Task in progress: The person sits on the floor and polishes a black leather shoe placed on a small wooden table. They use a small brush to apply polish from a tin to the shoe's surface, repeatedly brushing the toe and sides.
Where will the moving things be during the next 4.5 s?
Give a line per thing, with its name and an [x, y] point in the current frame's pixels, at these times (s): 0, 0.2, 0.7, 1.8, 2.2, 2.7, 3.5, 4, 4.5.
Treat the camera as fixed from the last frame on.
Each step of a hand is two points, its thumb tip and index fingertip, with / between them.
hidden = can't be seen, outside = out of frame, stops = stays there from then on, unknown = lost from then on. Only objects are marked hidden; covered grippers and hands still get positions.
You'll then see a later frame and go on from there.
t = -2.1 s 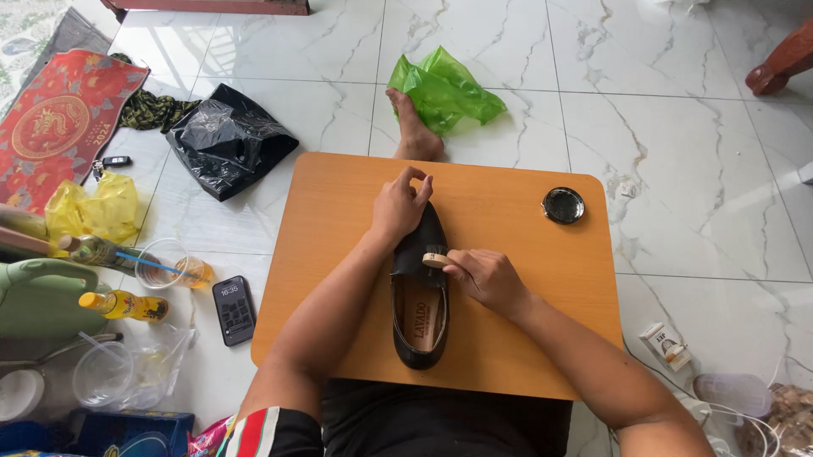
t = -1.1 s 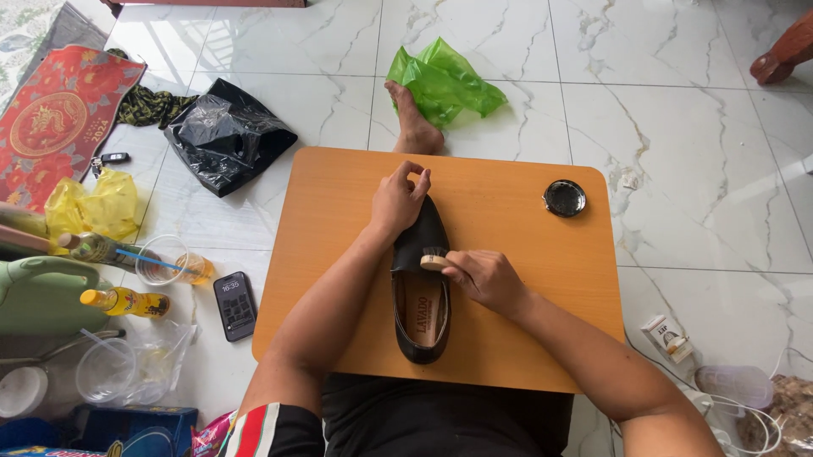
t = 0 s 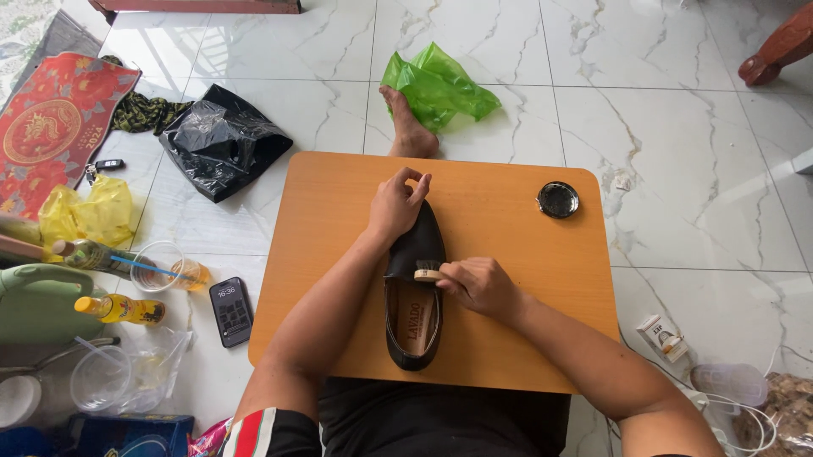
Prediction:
small wooden shoe brush: [429, 273] [432, 261] [433, 266] [427, 290] [427, 281] [433, 258] [427, 266] [420, 277] [431, 253]
right hand: [443, 281]/[440, 269] [445, 271]/[443, 260] [446, 277]/[442, 266] [431, 280]/[442, 288] [436, 270]/[448, 284] [438, 252]/[455, 259] [430, 264]/[451, 269] [422, 276]/[445, 277] [431, 255]/[454, 261]

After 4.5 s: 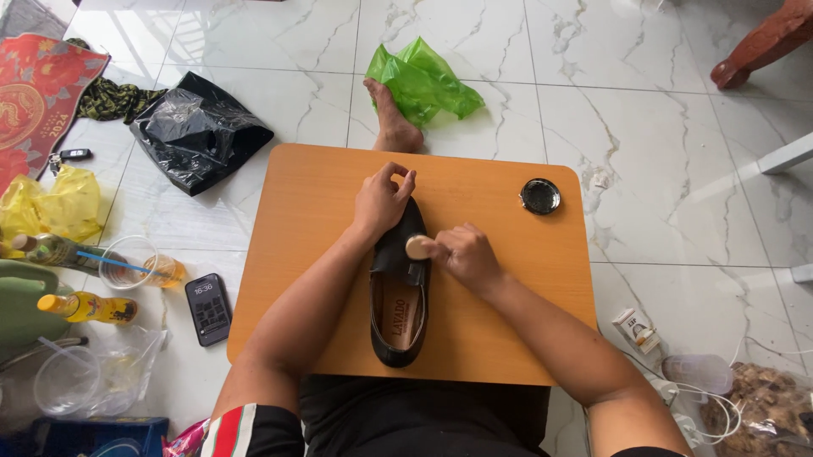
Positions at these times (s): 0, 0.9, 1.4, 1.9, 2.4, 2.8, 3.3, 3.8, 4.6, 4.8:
small wooden shoe brush: [420, 246] [410, 266] [428, 237] [417, 263] [413, 283] [409, 282] [415, 284] [424, 265] [424, 255] [416, 272]
right hand: [421, 248]/[443, 255] [415, 265]/[437, 267] [432, 238]/[451, 246] [421, 258]/[439, 267] [419, 271]/[434, 285] [417, 273]/[432, 283] [422, 276]/[441, 278] [431, 256]/[441, 263] [430, 246]/[440, 256] [420, 265]/[433, 273]

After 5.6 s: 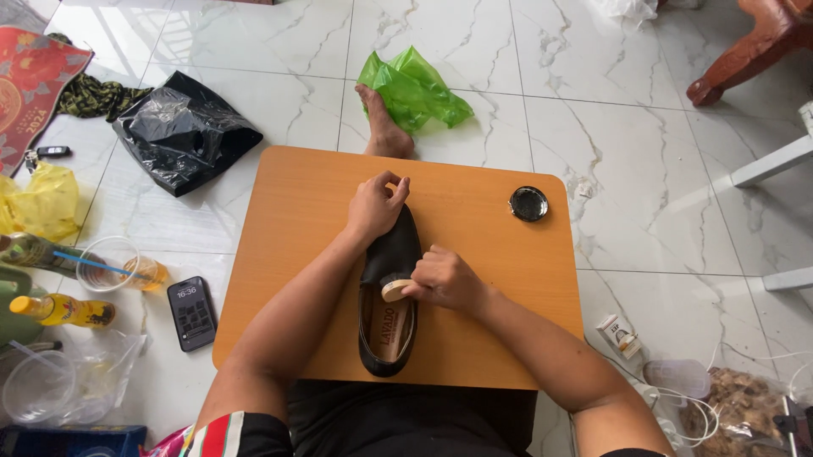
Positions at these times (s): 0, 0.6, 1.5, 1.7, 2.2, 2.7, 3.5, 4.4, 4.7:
small wooden shoe brush: [396, 289] [423, 231] [403, 269] [413, 257] [406, 267] [414, 247] [412, 249] [414, 278] [426, 263]
left hand: [406, 182]/[401, 192] [407, 182]/[401, 192] [410, 184]/[401, 193] [408, 182]/[400, 191] [408, 184]/[400, 193] [408, 185]/[401, 193] [403, 192]/[395, 200] [426, 183]/[420, 194] [429, 185]/[424, 195]
right hand: [402, 293]/[422, 286] [430, 234]/[448, 242] [407, 281]/[430, 276] [416, 265]/[437, 263] [411, 274]/[436, 273] [424, 239]/[435, 259] [423, 245]/[431, 256] [448, 271]/[461, 284] [465, 258]/[466, 253]

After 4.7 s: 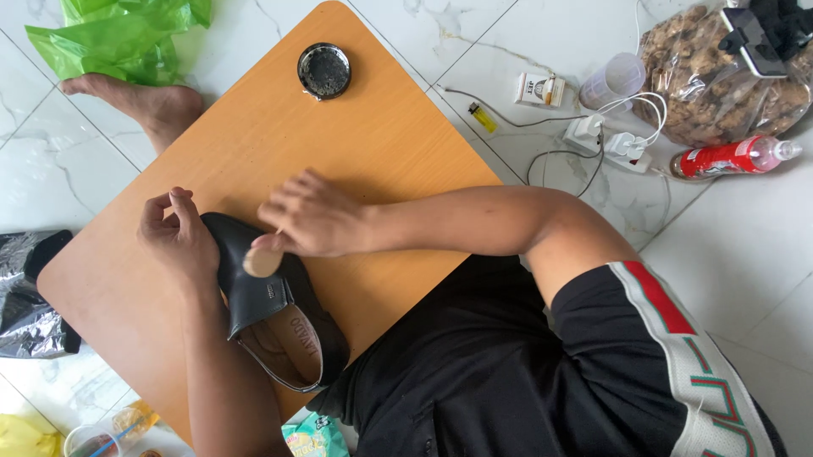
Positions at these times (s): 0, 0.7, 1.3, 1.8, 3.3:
small wooden shoe brush: [264, 258] [311, 214] stops
white cigarette: [549, 89] [548, 84] [555, 69] [624, 65] [621, 74]
right hand: [259, 248]/[280, 219] [546, 91]/[553, 95] [551, 81]/[555, 79] [625, 83]/[628, 81] [629, 86]/[628, 75]

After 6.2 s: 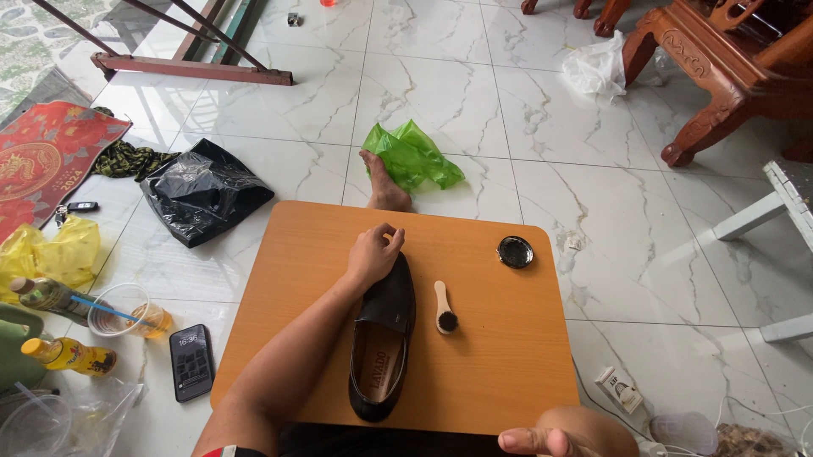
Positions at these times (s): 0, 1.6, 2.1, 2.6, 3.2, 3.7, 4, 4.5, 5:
white cigarette: hidden hidden hidden [712, 259] [606, 248] [588, 245] [584, 247] [611, 320] [634, 385]

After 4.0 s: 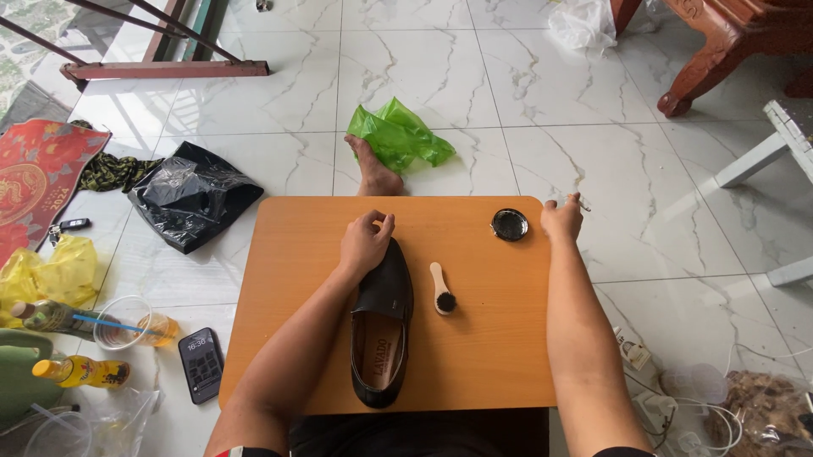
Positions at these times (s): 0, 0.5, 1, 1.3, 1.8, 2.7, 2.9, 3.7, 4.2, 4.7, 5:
small wooden shoe brush: [441, 289] [441, 289] [441, 289] [441, 289] [441, 289] [441, 289] [441, 289] [431, 292] [427, 296] [408, 266] [405, 255]
white cigarette: [583, 206] [614, 277] [641, 338] [633, 341] stops
right hand: [555, 205]/[576, 195] [621, 249]/[621, 250] [635, 346]/[639, 348] [631, 348]/[633, 350] [625, 348]/[626, 352] [624, 348]/[628, 356] [618, 347]/[640, 355] [436, 271]/[419, 270] [431, 277]/[432, 275] [420, 267]/[406, 248] [411, 260]/[410, 248]

